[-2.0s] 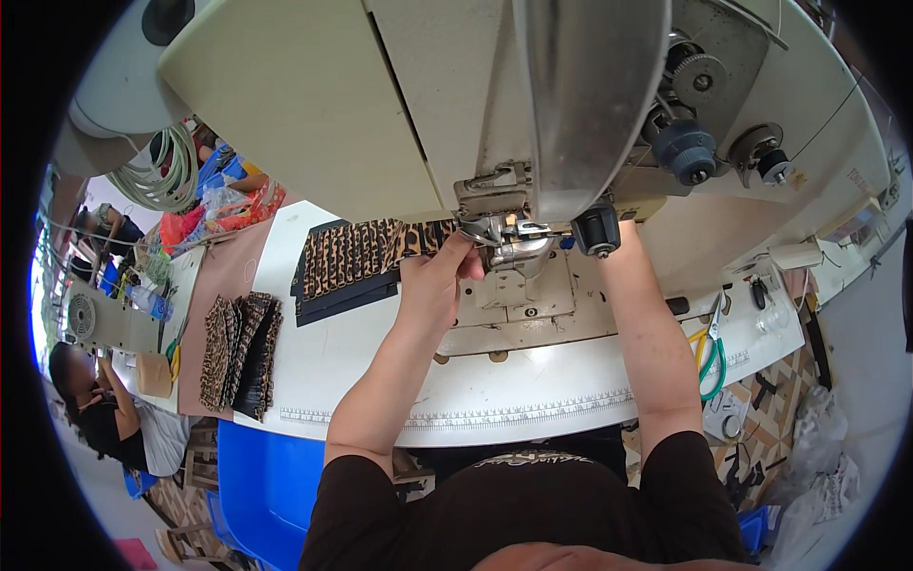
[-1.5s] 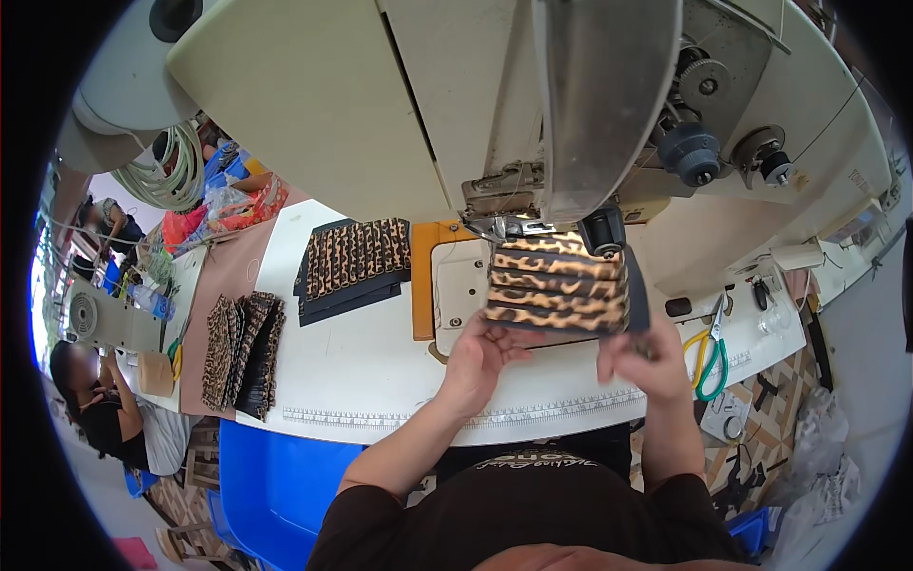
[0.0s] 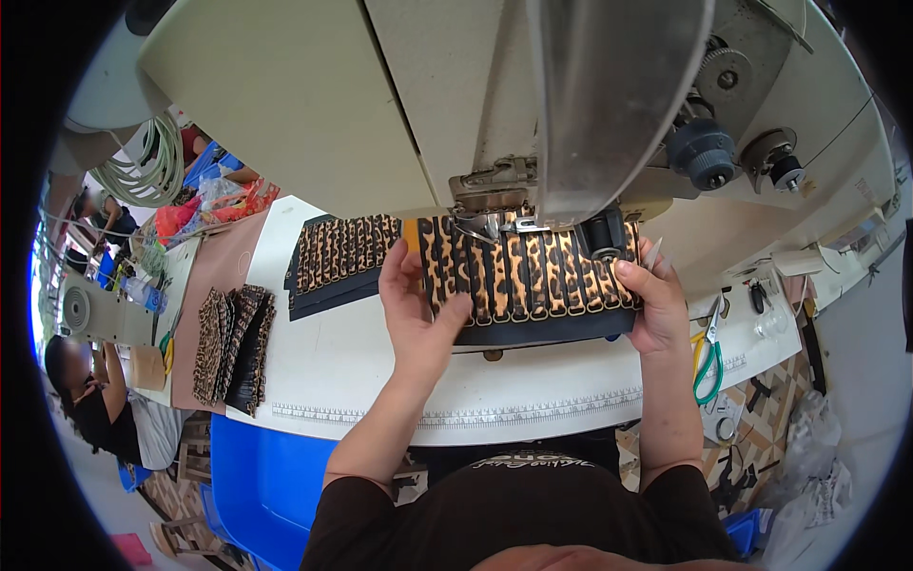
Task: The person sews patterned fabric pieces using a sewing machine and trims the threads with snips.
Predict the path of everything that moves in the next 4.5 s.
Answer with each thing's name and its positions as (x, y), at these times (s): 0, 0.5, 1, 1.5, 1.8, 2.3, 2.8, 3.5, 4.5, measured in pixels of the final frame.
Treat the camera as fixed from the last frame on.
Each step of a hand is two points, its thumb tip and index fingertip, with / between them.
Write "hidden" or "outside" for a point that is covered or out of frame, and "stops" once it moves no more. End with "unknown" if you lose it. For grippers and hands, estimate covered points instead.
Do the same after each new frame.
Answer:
leopard-print fabric panel with black edge: (525, 277) (540, 267) (533, 241) (510, 248) (461, 264) (460, 267) (472, 267) (491, 288) (494, 287)
blue-handled thread snips: (652, 257) (655, 241) (603, 274) hidden hidden hidden hidden (577, 304) (584, 295)
left hand: (468, 292)/(424, 248) (483, 297)/(497, 295) (476, 266)/(492, 255) (454, 194)/(455, 174) (413, 239)/(404, 238) (399, 256)/(413, 249) (416, 242)/(430, 237) (466, 313)/(458, 279) (480, 321)/(475, 295)
right hand: (621, 266)/(613, 237) (622, 242)/(620, 225) (609, 212)/(611, 192) (585, 233)/(592, 215) (581, 264)/(581, 234) (556, 276)/(529, 241) (583, 262)/(596, 226) (565, 261)/(573, 238) (557, 293)/(567, 256)

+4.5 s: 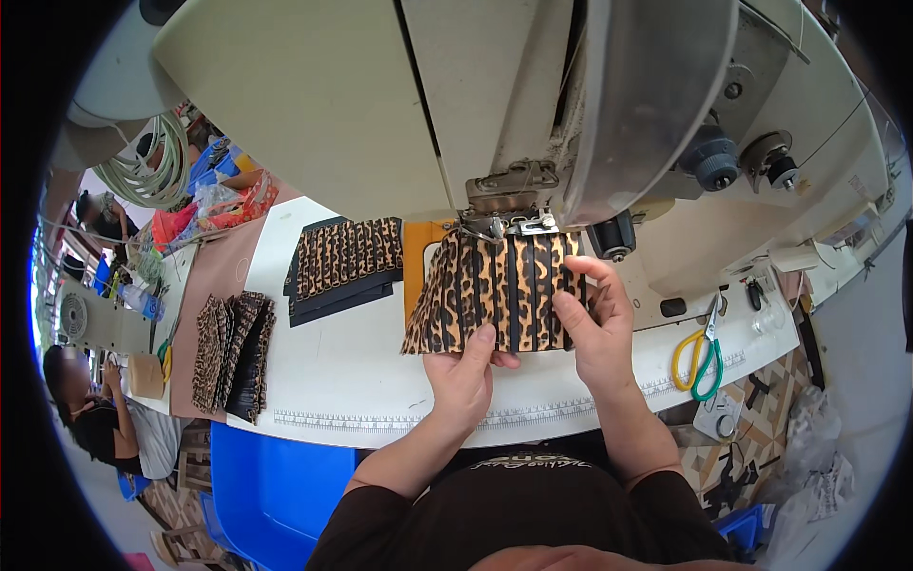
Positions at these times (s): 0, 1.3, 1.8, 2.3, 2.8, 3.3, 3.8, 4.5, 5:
leopard-print fabric panel with black edge: (499, 290) (496, 285) (486, 257) (426, 235) (529, 295) (508, 303) (529, 303) (550, 289) (540, 263)
blue-handled thread snips: (588, 297) (590, 291) (598, 301) (625, 285) (614, 264) (590, 323) (626, 270) (672, 258) (663, 226)
left hand: (486, 324)/(480, 298) (476, 308)/(466, 281) (470, 256)/(469, 248) (458, 214)/(467, 217) (477, 200)/(481, 187) (501, 302)/(484, 270) (507, 315)/(488, 274) (501, 311)/(479, 263) (499, 277)/(470, 235)
right hand: (562, 295)/(571, 259) (577, 279)/(579, 255) (591, 260)/(596, 235) (617, 248)/(616, 232) (604, 201)/(591, 208) (577, 272)/(548, 254) (597, 260)/(585, 251) (643, 252)/(635, 240) (634, 218)/(630, 207)

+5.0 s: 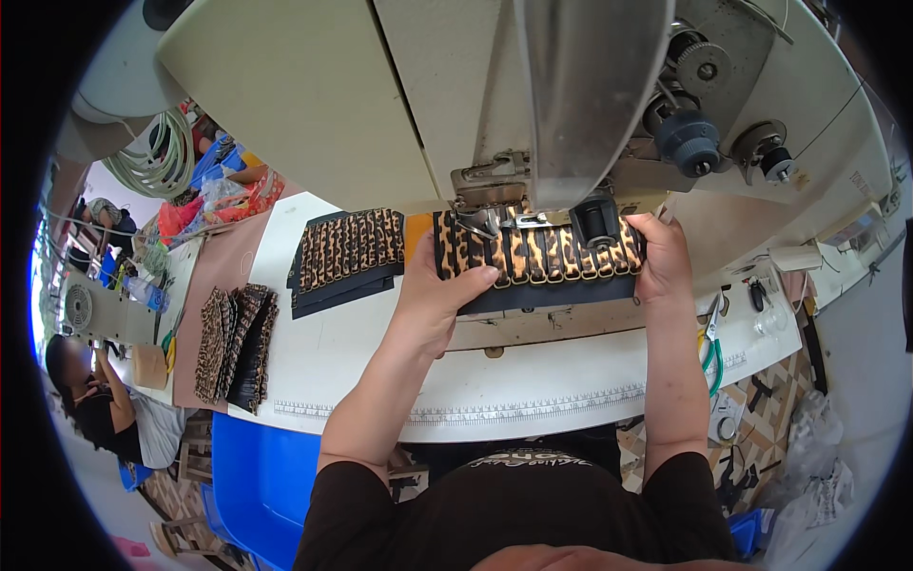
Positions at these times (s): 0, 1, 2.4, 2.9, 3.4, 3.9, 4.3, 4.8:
leopard-print fabric panel with black edge: (536, 257) (482, 251) (464, 276) (471, 286) (474, 284) (480, 277) (475, 253) (422, 229)
blue-handled thread snips: (662, 221) hidden hidden (555, 304) (562, 312) (569, 320) (582, 293) (587, 294)
left hand: (494, 269)/(467, 229) (433, 221)/(439, 211) (415, 268)/(421, 248) (450, 313)/(446, 282) (453, 312)/(447, 281) (464, 298)/(457, 269) (465, 257)/(464, 239) (459, 215)/(466, 209)
right hand: (633, 213)/(629, 201) (581, 223)/(587, 218) (574, 262)/(582, 229) (535, 291)/(535, 262) (578, 232)/(587, 228) (548, 289)/(552, 248) (557, 272)/(556, 239) (562, 275)/(557, 249)

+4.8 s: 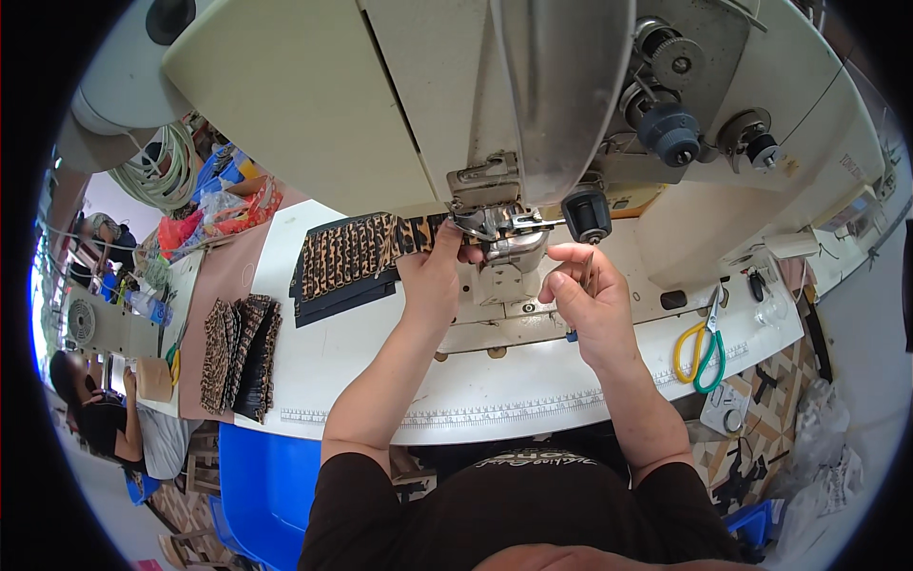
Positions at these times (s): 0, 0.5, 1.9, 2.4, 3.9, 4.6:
leopard-print fabric panel with black edge: (417, 236) (446, 333) (501, 290) (504, 267) (453, 249) (461, 268)
blue-handled thread snips: (581, 293) (533, 285) hidden hidden hidden hidden
left hand: (452, 220)/(458, 214) (427, 299)/(444, 282) (504, 283)/(485, 249) (498, 274)/(480, 239) (432, 253)/(451, 241) (415, 267)/(425, 250)
right hand: (556, 275)/(550, 250) (502, 285)/(497, 274) (528, 363)/(541, 293) (555, 312)/(542, 272) (547, 274)/(515, 236) (558, 249)/(575, 219)

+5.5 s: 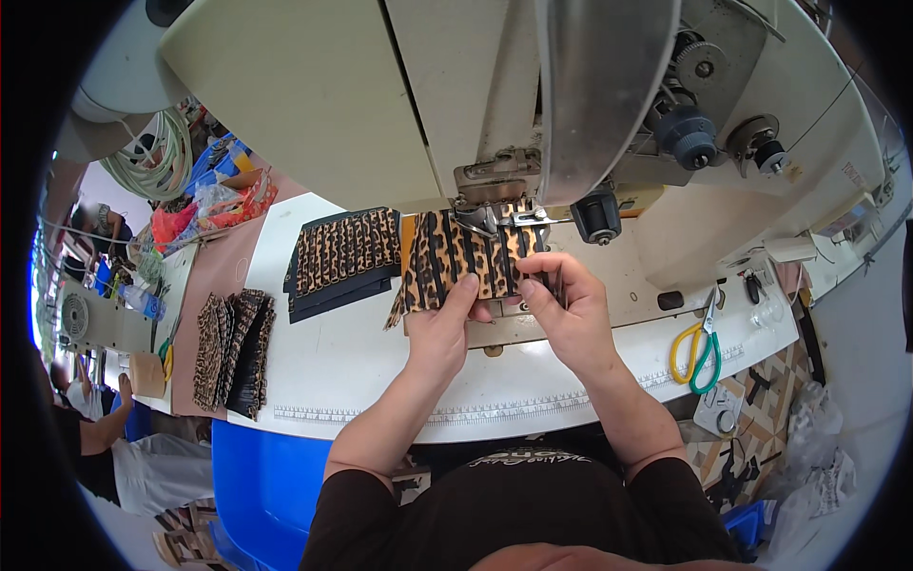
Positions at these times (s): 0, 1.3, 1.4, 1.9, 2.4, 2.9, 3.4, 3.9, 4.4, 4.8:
leopard-print fabric panel with black edge: (471, 260) (449, 334) (472, 336) (509, 268) (516, 293) (523, 289) (526, 266) (522, 244) (521, 245) (454, 237)
left hand: (470, 277)/(467, 257) (477, 360)/(488, 337) (496, 391)/(506, 359) (446, 251)/(453, 240) (501, 269)/(485, 231) (507, 266)/(488, 229) (508, 270)/(481, 228) (492, 246)/(483, 222) (474, 194)/(482, 194) (470, 231)/(475, 224)
right hand: (526, 285)/(521, 267) (514, 288)/(513, 269) (505, 302)/(502, 281) (569, 264)/(576, 251) (571, 236)/(577, 226) (555, 349)/(551, 290) (575, 303)/(566, 263) (572, 264)/(570, 226) (575, 244)/(582, 223) (553, 269)/(530, 236)

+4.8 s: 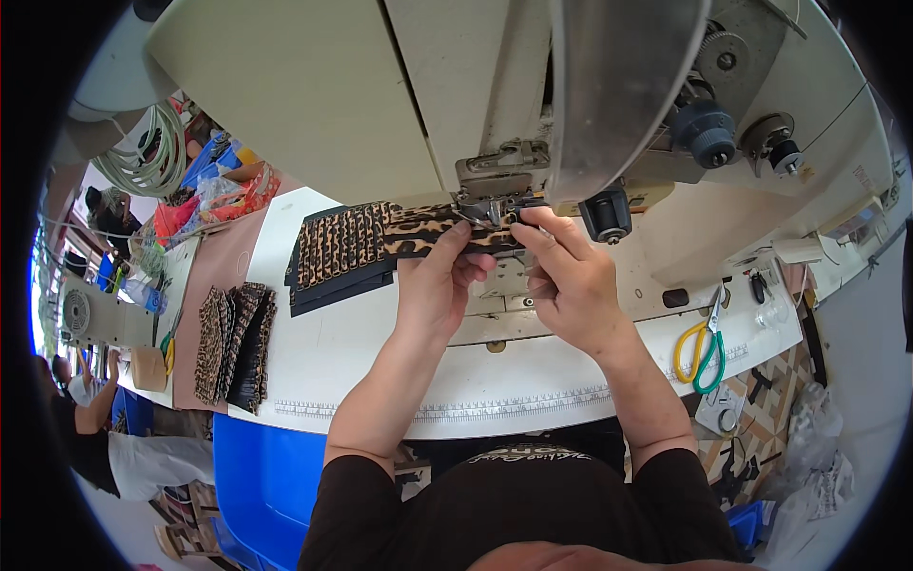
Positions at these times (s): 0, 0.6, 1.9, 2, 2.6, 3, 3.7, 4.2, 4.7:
leopard-print fabric panel with black edge: (445, 233) (452, 234) (459, 258) (455, 252) (416, 226) (384, 245) (535, 286) (547, 287) (537, 281)
left hand: (462, 225)/(468, 219) (407, 212)/(444, 218) (461, 280)/(456, 252) (461, 270)/(455, 243) (450, 212)/(452, 201) (442, 243)/(447, 228) (509, 274)/(486, 231) (530, 271)/(495, 230) (523, 268)/(491, 229)
right hand: (548, 266)/(523, 231) (557, 263)/(528, 220) (517, 280)/(515, 268) (518, 278)/(516, 268) (527, 281)/(520, 274) (526, 252)/(537, 240) (590, 219)/(596, 222) (593, 223)/(600, 219) (563, 343)/(556, 293)

